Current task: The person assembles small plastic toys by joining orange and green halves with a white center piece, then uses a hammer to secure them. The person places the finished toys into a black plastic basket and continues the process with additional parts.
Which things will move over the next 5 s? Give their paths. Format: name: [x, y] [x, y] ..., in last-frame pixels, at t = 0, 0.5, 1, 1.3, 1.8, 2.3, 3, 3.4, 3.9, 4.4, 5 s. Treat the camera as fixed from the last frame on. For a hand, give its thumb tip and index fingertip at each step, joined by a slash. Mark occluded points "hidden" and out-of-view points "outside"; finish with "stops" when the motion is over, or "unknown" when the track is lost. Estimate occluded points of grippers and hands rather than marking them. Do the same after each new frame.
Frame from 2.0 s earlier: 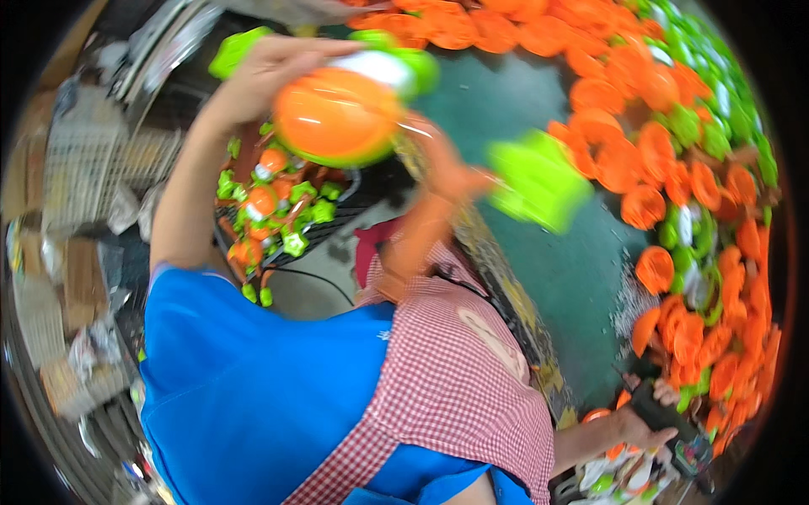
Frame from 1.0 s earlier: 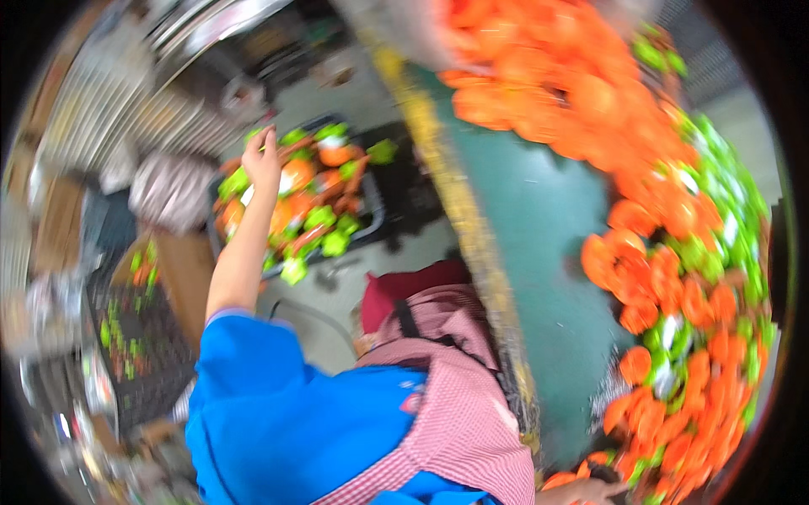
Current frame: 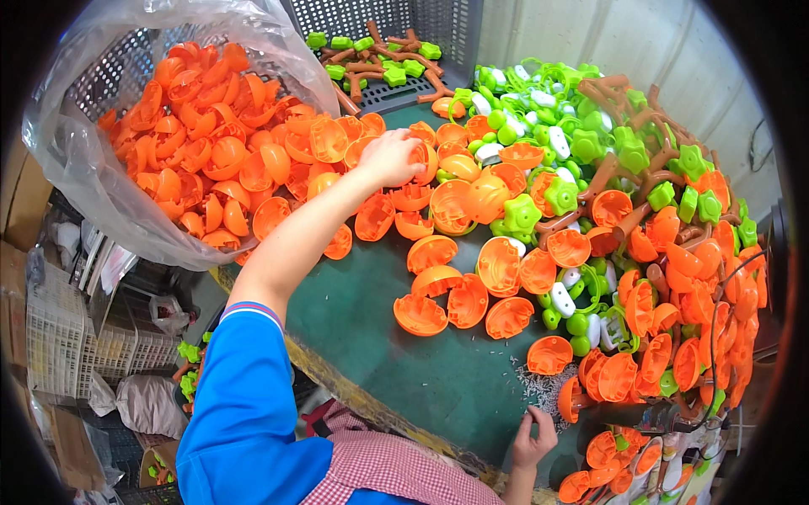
large bunch of brown branches with green flowers: [373, 66] [373, 66] [373, 66] [373, 66] [386, 67] [377, 79] [497, 137] [446, 138] stops
small bunch of brown branches with green flowers: hidden hidden hidden hidden hidden hidden [402, 22] [396, 45] [411, 62] [463, 81] [453, 74]
brown branch with green flowers: hidden hidden hidden hidden hidden hidden [374, 30] [374, 30] [374, 30] [374, 30] [379, 72]
left hand: [420, 170]/[418, 142] [402, 140]/[393, 111] [403, 97]/[384, 80] [383, 75]/[361, 63] [347, 49]/[317, 55] [356, 59]/[349, 68] [481, 110]/[487, 106] [395, 61]/[377, 53] [404, 73]/[400, 73] [461, 91]/[456, 111] [375, 86]/[381, 78]
right hand: [528, 416]/[529, 409] [510, 403]/[510, 398] [488, 429]/[500, 409] [497, 397]/[506, 378] [425, 71]/[437, 50] [417, 74]/[428, 59] [560, 137]/[568, 134] [555, 190]/[576, 165] [555, 185]/[578, 165] [546, 184]/[565, 158] [538, 200]/[554, 168]

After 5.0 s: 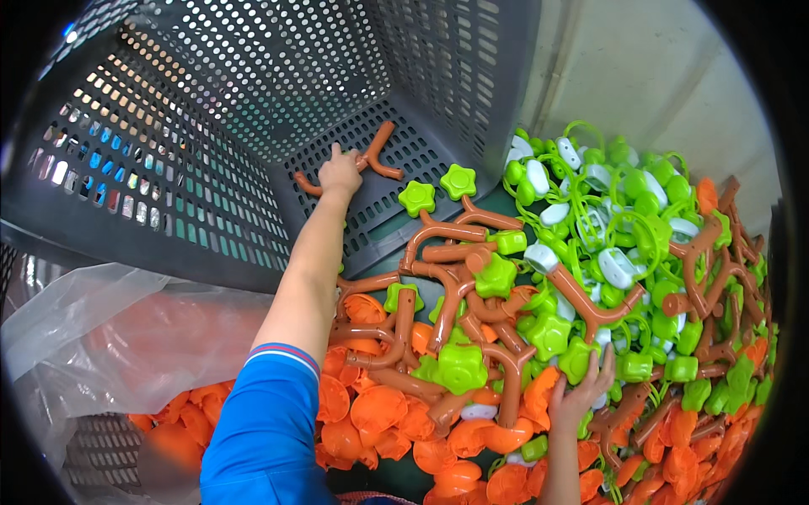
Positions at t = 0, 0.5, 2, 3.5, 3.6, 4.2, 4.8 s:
brown branch with green flowers: [351, 167] [489, 331] hidden hidden hidden hidden hidden
empty dark gray plastic crate: [291, 126] [291, 126] [330, 47] [265, 84] [256, 37] [402, 48] [437, 71]
left hand: [352, 175]/[357, 158] [484, 318]/[472, 263] [215, 475]/[176, 475] outside outside/[174, 486] unknown
right hand: [569, 374]/[595, 350] [587, 364]/[654, 302] unknown

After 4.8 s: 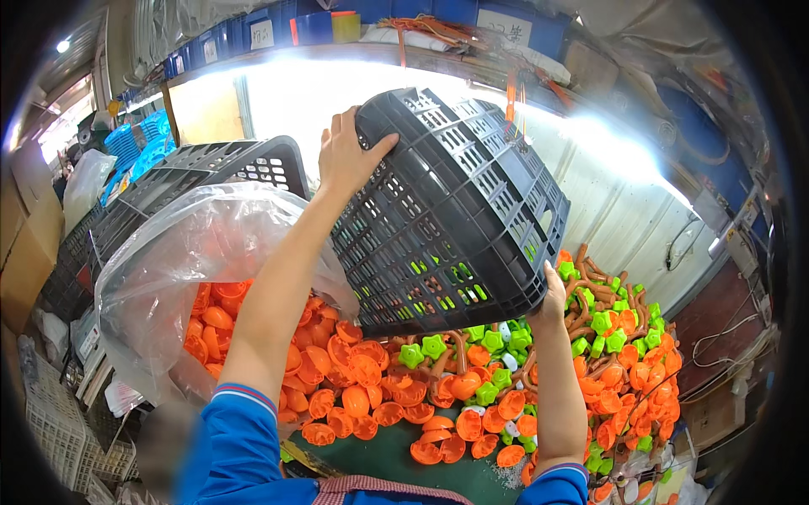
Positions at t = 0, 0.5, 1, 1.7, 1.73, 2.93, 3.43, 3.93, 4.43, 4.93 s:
empty dark gray plastic crate: [442, 215] [438, 218] [435, 216] [442, 238] [446, 239] [535, 433] [507, 503] outside outside hidden
left hand: [393, 137]/[354, 108] [400, 129]/[380, 113] [440, 152]/[433, 138] [539, 265]/[509, 246] [546, 279]/[517, 256] unknown
right hand: [546, 262]/[532, 252] [546, 227]/[536, 232] [519, 275]/[515, 278] [518, 339]/[503, 326] [519, 342]/[503, 328] [560, 474]/[540, 466] [555, 504]/[536, 499] outside outside unknown

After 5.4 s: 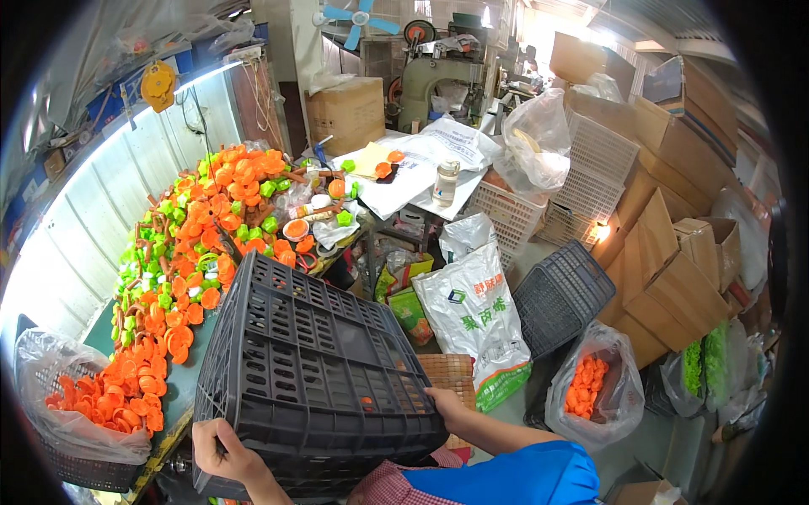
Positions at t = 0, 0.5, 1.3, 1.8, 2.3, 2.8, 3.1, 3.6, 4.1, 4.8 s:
empty dark gray plastic crate: [316, 372] [322, 373] [344, 368] [371, 357] [364, 361] [316, 366] [314, 367] [309, 373] [309, 364] [289, 402]
left hand: [216, 415]/[224, 426] [236, 417]/[243, 426] [261, 423]/[270, 435] [256, 413]/[273, 426] [261, 410]/[248, 405] outside outside outside outside outside
right hand: [423, 388]/[411, 396] [434, 389]/[421, 397] [456, 347]/[448, 363] [492, 348]/[480, 366] [474, 318]/[461, 332] [367, 320]/[350, 343] [344, 343]/[337, 360] [333, 368]/[327, 381] [333, 367]/[333, 372] [305, 397]/[299, 405]

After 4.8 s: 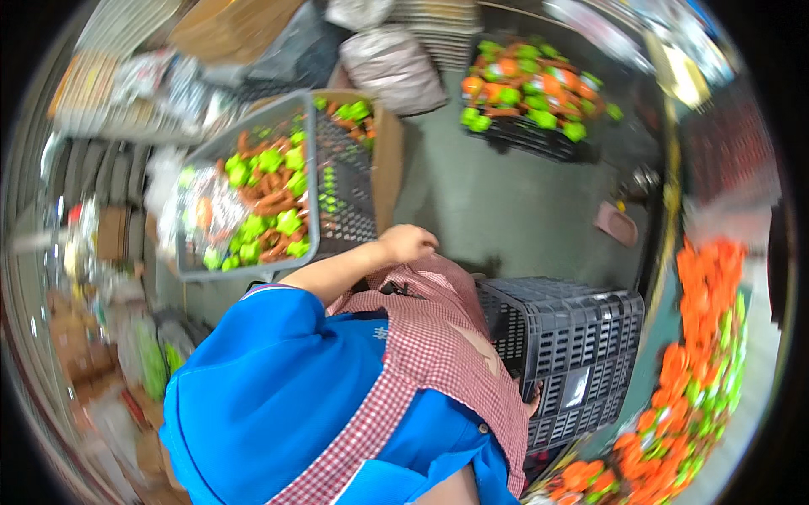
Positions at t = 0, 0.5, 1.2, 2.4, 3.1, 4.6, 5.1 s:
empty dark gray plastic crate: [559, 356] [567, 288] [534, 236] [521, 196] stops
stool with woven bamboo seat: hidden hidden hidden hidden [418, 409] [417, 392] [448, 412]
orange plastic half shell: hidden hidden hidden [482, 342] [482, 342] [492, 356] [599, 388]
left hand: [431, 253]/[433, 245] [396, 277]/[403, 269] [376, 285]/[383, 275] [451, 322]/[461, 314] [519, 365]/[524, 365] [485, 343]/[495, 349] [588, 390]/[610, 381]
right hand: [539, 397]/[543, 387] [618, 340]/[611, 333] [550, 218]/[539, 221] [502, 381]/[504, 376] [418, 386]/[421, 390] [410, 403]/[409, 408] [516, 410]/[521, 410]

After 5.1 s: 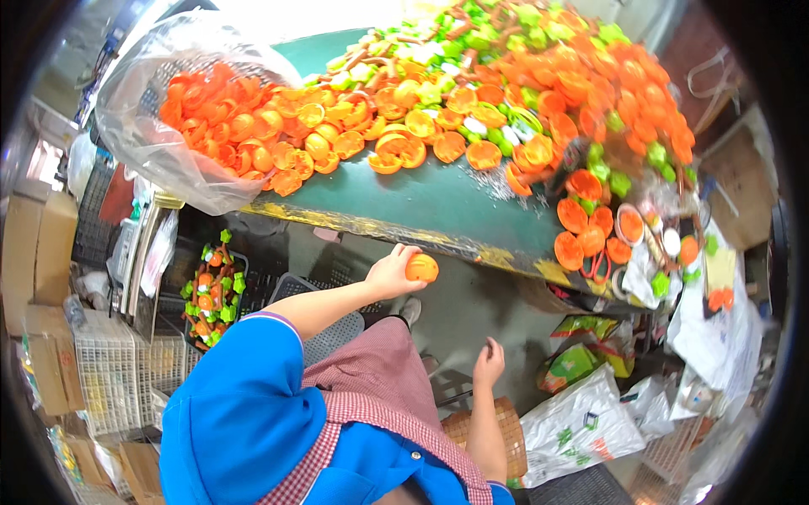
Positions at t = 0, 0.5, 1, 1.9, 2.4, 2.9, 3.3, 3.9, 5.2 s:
orange plastic half shell: [421, 269] [455, 174] stops
left hand: [424, 285]/[417, 251] [429, 238]/[441, 211] [396, 256]/[414, 244] [399, 250]/[416, 239] [393, 238]/[408, 222] [398, 190]/[407, 169] [339, 190]/[293, 152] [377, 142]/[384, 96] [306, 149]/[287, 120]
right hand: [487, 348]/[488, 340] [491, 249]/[492, 226] [483, 258]/[484, 236] [484, 251]/[486, 228] [478, 248]/[477, 227] [494, 202]/[495, 183] [561, 147]/[560, 111] [609, 161]/[612, 133] [554, 114]/[548, 97]

